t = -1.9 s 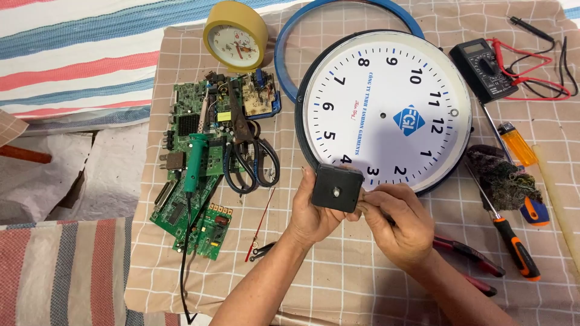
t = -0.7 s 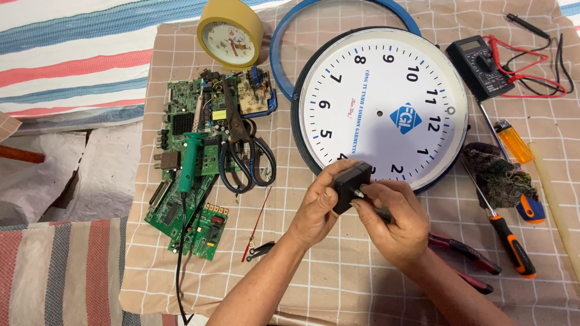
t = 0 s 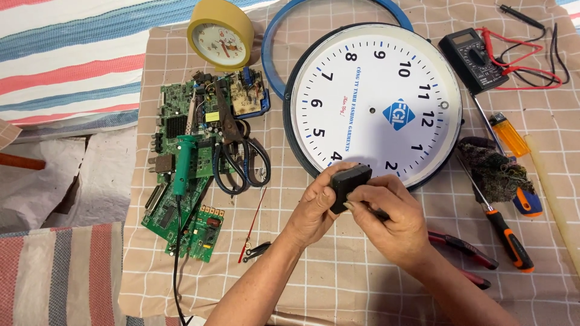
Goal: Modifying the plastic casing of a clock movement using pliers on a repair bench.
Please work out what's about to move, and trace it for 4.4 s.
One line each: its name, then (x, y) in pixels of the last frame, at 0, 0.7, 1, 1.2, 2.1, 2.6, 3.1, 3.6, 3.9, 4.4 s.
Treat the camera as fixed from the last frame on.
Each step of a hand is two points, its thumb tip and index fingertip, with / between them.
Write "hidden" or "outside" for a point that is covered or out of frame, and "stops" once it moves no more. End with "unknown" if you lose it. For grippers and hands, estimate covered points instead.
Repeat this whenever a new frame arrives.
black square clock movement: (348, 186) (347, 184) (345, 182) (348, 184) (332, 181) (322, 174) (315, 174) (319, 180) stops
red and black handled pliers: (436, 241) (436, 241) (436, 241) (436, 241) (424, 238) (432, 240) (382, 269) (328, 267) (328, 263) (334, 257)
left hand: (329, 184)/(354, 162) (328, 180)/(350, 156) (327, 178)/(349, 158) (332, 179)/(352, 159) (302, 164)/(345, 157) (292, 159)/(337, 154) (287, 159)/(332, 152) (290, 162)/(340, 155) (293, 166)/(343, 159) (293, 167)/(342, 160)
right hand: (353, 202)/(351, 193) (356, 194)/(361, 182) (360, 191)/(359, 181) (360, 192)/(357, 185) (442, 272)/(453, 255) (447, 266)/(454, 264) (406, 318)/(409, 323) (355, 306)/(314, 268) (352, 301)/(313, 271) (356, 291)/(319, 262)

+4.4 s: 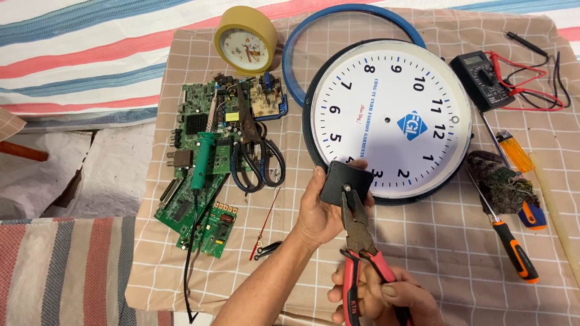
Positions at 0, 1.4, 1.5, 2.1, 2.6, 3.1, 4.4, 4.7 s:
black square clock movement: (346, 185) (357, 193) (359, 193) (369, 194) (367, 207) (363, 206) (349, 195) (350, 197)
red and black handled pliers: (362, 254) (370, 257) (370, 258) (381, 260) (387, 272) (377, 274) (368, 262) (369, 263)
left hand: (319, 168)/(365, 164) (337, 175)/(376, 173) (336, 178)/(375, 172) (351, 204)/(372, 169) (331, 171)/(396, 199) (348, 188)/(392, 197) (330, 168)/(373, 179) (332, 172)/(374, 182)
right hand: (382, 289)/(341, 261) (389, 285)/(352, 269) (390, 289)/(351, 266) (399, 292)/(367, 304) (404, 298)/(377, 298) (392, 305)/(398, 324) (385, 296)/(358, 293) (387, 298)/(346, 287)

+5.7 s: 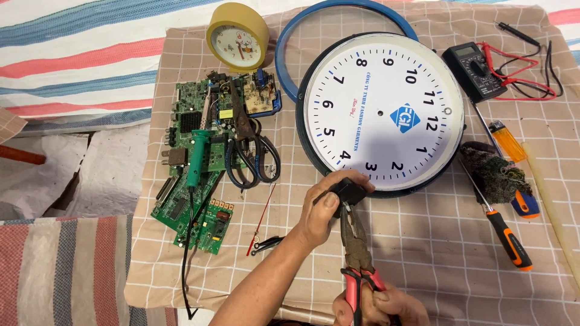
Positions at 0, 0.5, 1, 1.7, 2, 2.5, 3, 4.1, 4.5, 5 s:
black square clock movement: (345, 195) (339, 183) (342, 186) (345, 194) (338, 191) (340, 197) (343, 201) (350, 197) (350, 196) (347, 191)
red and black handled pliers: (360, 271) (365, 277) (415, 258) (433, 239) (440, 238) (409, 223) (408, 211) (406, 210) (402, 210) (399, 211)
left hand: (337, 195)/(365, 181) (316, 166)/(355, 163) (310, 162)/(365, 167) (318, 162)/(370, 191) (309, 158)/(367, 188) (315, 157)/(365, 196) (319, 162)/(367, 200) (331, 159)/(377, 192) (329, 161)/(377, 185) (326, 168)/(361, 170)
right hand: (380, 295)/(379, 321) (371, 309)/(337, 296) (406, 283)/(399, 273) (435, 271)/(444, 299) (449, 280)/(411, 235) (412, 243)/(415, 242) (415, 238)/(430, 236) (406, 226)/(423, 222) (399, 226)/(415, 220) (396, 224)/(410, 223)

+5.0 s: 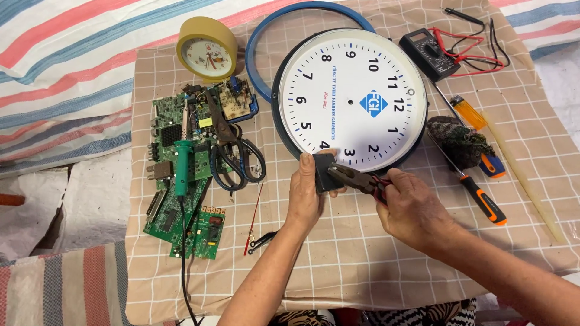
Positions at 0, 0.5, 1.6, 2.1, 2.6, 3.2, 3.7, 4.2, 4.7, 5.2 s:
red and black handled pliers: (378, 187) (368, 195) (387, 188) (382, 186) (383, 190) (383, 211) (397, 217) (386, 195) (382, 194) (378, 197)
left hand: (303, 154)/(336, 152) (331, 190)/(312, 141) (290, 153)/(332, 156) (299, 154)/(339, 159) (314, 160)/(335, 156) (359, 203)/(333, 157) (325, 171)/(331, 155) (303, 159)/(334, 157) (307, 158)/(336, 160) (308, 155)/(338, 160)
right hand: (378, 198)/(390, 196) (367, 213)/(374, 212) (392, 205)/(403, 194) (386, 204)/(396, 193) (390, 204)/(399, 202) (390, 226)/(403, 234) (403, 235)/(415, 240) (393, 214)/(400, 205) (390, 210)/(392, 203) (374, 219)/(377, 211)

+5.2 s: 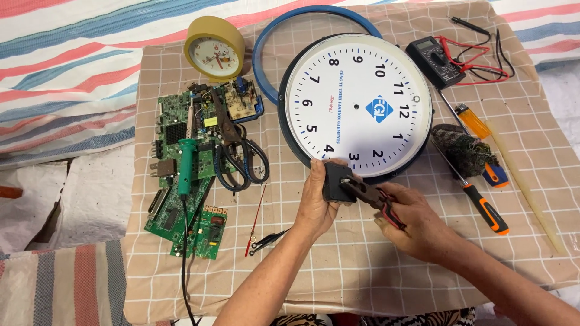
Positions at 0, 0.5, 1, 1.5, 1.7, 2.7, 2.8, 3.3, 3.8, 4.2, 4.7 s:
red and black handled pliers: (382, 202) (390, 205) (389, 230) (405, 216) (397, 205) (395, 201) (393, 200) (389, 207) (388, 227) (399, 206) (392, 199)
left hand: (315, 158)/(345, 163) (324, 165)/(346, 163) (368, 209)/(342, 166) (303, 165)/(333, 153) (314, 173)/(338, 156) (320, 178)/(342, 159) (319, 177)/(341, 159) (341, 185)/(338, 162) (376, 217)/(349, 171) (314, 164)/(340, 159) (318, 160)/(347, 163)
right hand: (377, 223)/(381, 216) (387, 219)/(398, 218) (382, 241)/(400, 259) (396, 228)/(397, 234) (394, 219)/(402, 214) (397, 219)/(405, 209) (396, 218)/(405, 209) (390, 221)/(399, 221) (382, 243)/(395, 257) (399, 223)/(406, 220) (395, 216)/(405, 205)

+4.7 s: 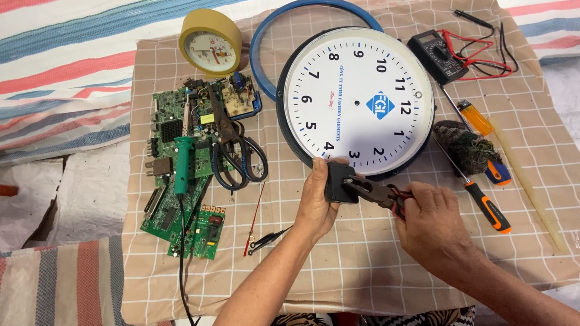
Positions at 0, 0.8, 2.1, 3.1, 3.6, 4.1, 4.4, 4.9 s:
black square clock movement: (341, 183) (339, 181) (338, 180) (342, 181) (332, 174) (335, 179) (336, 178) (343, 183)
red and black handled pliers: (393, 197) (387, 212) (390, 200) (389, 217) (390, 215) (381, 203) (382, 203) (387, 204)
left hand: (318, 159)/(348, 162) (353, 190)/(336, 162) (315, 163)/(340, 159) (369, 203)/(340, 164) (308, 160)/(333, 155) (313, 161)/(335, 158) (312, 160)/(336, 158) (332, 170)/(342, 161)
right hand: (396, 215)/(406, 204) (389, 224)/(397, 231) (392, 215)/(398, 210) (392, 229)/(404, 242) (396, 231)/(402, 239) (384, 218)/(389, 216) (377, 219)/(385, 223) (385, 218)/(391, 215)

